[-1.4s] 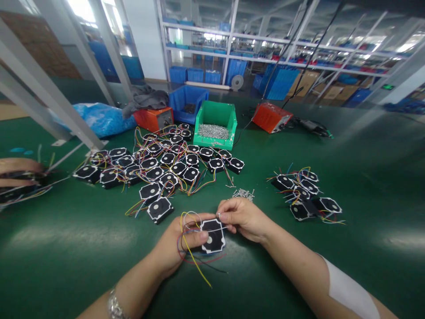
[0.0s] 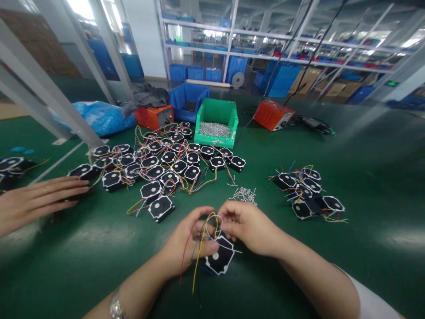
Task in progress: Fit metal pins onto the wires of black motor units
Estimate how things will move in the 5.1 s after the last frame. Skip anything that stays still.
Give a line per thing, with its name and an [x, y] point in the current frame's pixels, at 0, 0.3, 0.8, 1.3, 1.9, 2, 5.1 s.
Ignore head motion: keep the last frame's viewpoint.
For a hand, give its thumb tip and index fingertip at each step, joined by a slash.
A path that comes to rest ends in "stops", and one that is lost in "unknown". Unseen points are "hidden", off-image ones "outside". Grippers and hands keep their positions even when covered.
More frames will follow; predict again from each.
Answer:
black motor unit with wires: [220, 255] [219, 255] [207, 248] [193, 236] [205, 256] [205, 257] [212, 188]
black motor unit with wires: [302, 210] [302, 210] [302, 210] [302, 210] [302, 210] [302, 210] [216, 203]
left hand: [220, 246]/[214, 212] [221, 245]/[214, 214] [209, 233]/[204, 216] [197, 219]/[190, 216] [211, 242]/[200, 238] [212, 243]/[201, 239] [221, 206]/[221, 201]
right hand: [221, 229]/[219, 225] [220, 229]/[218, 223] [229, 215]/[222, 210] [221, 230]/[218, 226] [216, 222]/[215, 223] [213, 226]/[211, 229] [269, 242]/[268, 249]

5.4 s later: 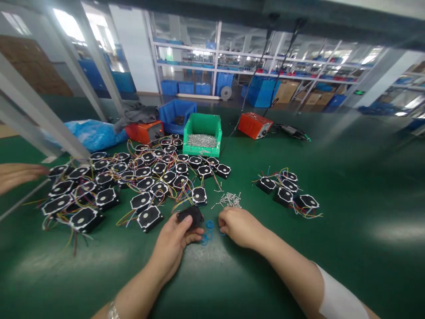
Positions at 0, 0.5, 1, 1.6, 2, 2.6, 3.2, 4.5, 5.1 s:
black motor unit with wires: [190, 218] [196, 225] [189, 223] [187, 222] [186, 221] [192, 223] [194, 223] [196, 224] [198, 225]
left hand: [194, 216]/[194, 213] [194, 219]/[203, 217] [192, 217]/[196, 217] [196, 221]/[195, 216] [192, 226]/[193, 212] [199, 228]/[195, 214] [199, 228]/[197, 210] [200, 230]/[198, 210] [201, 232]/[199, 212]
right hand: [223, 227]/[223, 228] [202, 222]/[202, 228] [219, 208]/[218, 209] [224, 211]/[226, 208] [229, 209]/[227, 207] [231, 210]/[224, 211] [230, 208]/[224, 210] [217, 214]/[219, 210] [216, 216]/[213, 221]

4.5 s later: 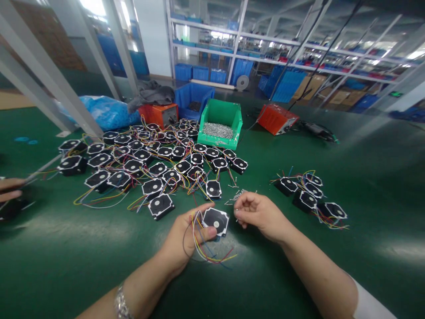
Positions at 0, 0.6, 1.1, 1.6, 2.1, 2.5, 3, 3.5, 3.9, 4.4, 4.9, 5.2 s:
black motor unit with wires: [215, 222] [216, 223] [211, 216] [207, 213] [206, 212] [206, 212] [206, 213] [207, 214] [208, 214] [223, 237] [223, 237] [213, 226]
small metal pin: [236, 215] [230, 217] [230, 213] [222, 222] hidden hidden hidden hidden hidden hidden hidden hidden
left hand: [217, 228]/[214, 205] [218, 231]/[214, 208] [214, 222]/[208, 204] [213, 220]/[204, 205] [213, 218]/[202, 204] [213, 219]/[201, 204] [215, 219]/[202, 205] [215, 221]/[202, 205] [210, 215]/[206, 200] [222, 240]/[215, 220] [222, 239]/[215, 221] [210, 218]/[209, 212]
right hand: [235, 213]/[237, 208] [235, 216]/[232, 220] [231, 213]/[229, 209] [224, 221]/[225, 224] [223, 223]/[219, 222] [225, 218]/[224, 213] [221, 217]/[221, 215] [223, 218]/[223, 223] [232, 209]/[225, 208] [236, 217]/[225, 213] [231, 223]/[219, 214] [236, 217]/[225, 205]

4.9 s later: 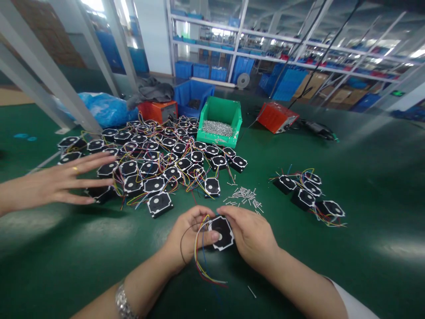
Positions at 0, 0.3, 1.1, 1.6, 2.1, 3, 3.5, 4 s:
black motor unit with wires: [220, 233] [211, 222] [209, 228] [217, 246] [216, 248] [194, 208] [188, 197] [188, 197]
black motor unit with wires: [287, 183] [287, 183] [287, 183] [287, 183] [287, 183] [286, 182] [258, 182] [193, 210]
left hand: [220, 235]/[213, 218] [208, 215]/[207, 209] [211, 219]/[211, 205] [220, 235]/[218, 222] [219, 232]/[218, 223] [201, 218]/[197, 223] [211, 219]/[215, 212] [199, 206]/[201, 200]
right hand: [229, 219]/[218, 211] [234, 214]/[223, 202] [239, 237]/[233, 241] [225, 218]/[220, 220] [227, 221]/[217, 227] [280, 184]/[287, 177] [254, 193]/[264, 166] [226, 211]/[223, 205]

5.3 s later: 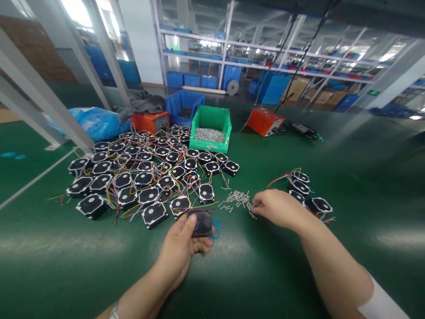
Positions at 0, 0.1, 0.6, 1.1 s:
left hand: [198, 216]/[205, 218] [200, 217]/[205, 217] [206, 227]/[201, 212] [206, 227]/[204, 215]
right hand: [251, 208]/[256, 210] [255, 213]/[264, 214] [257, 211]/[252, 213] [242, 203]/[239, 207]

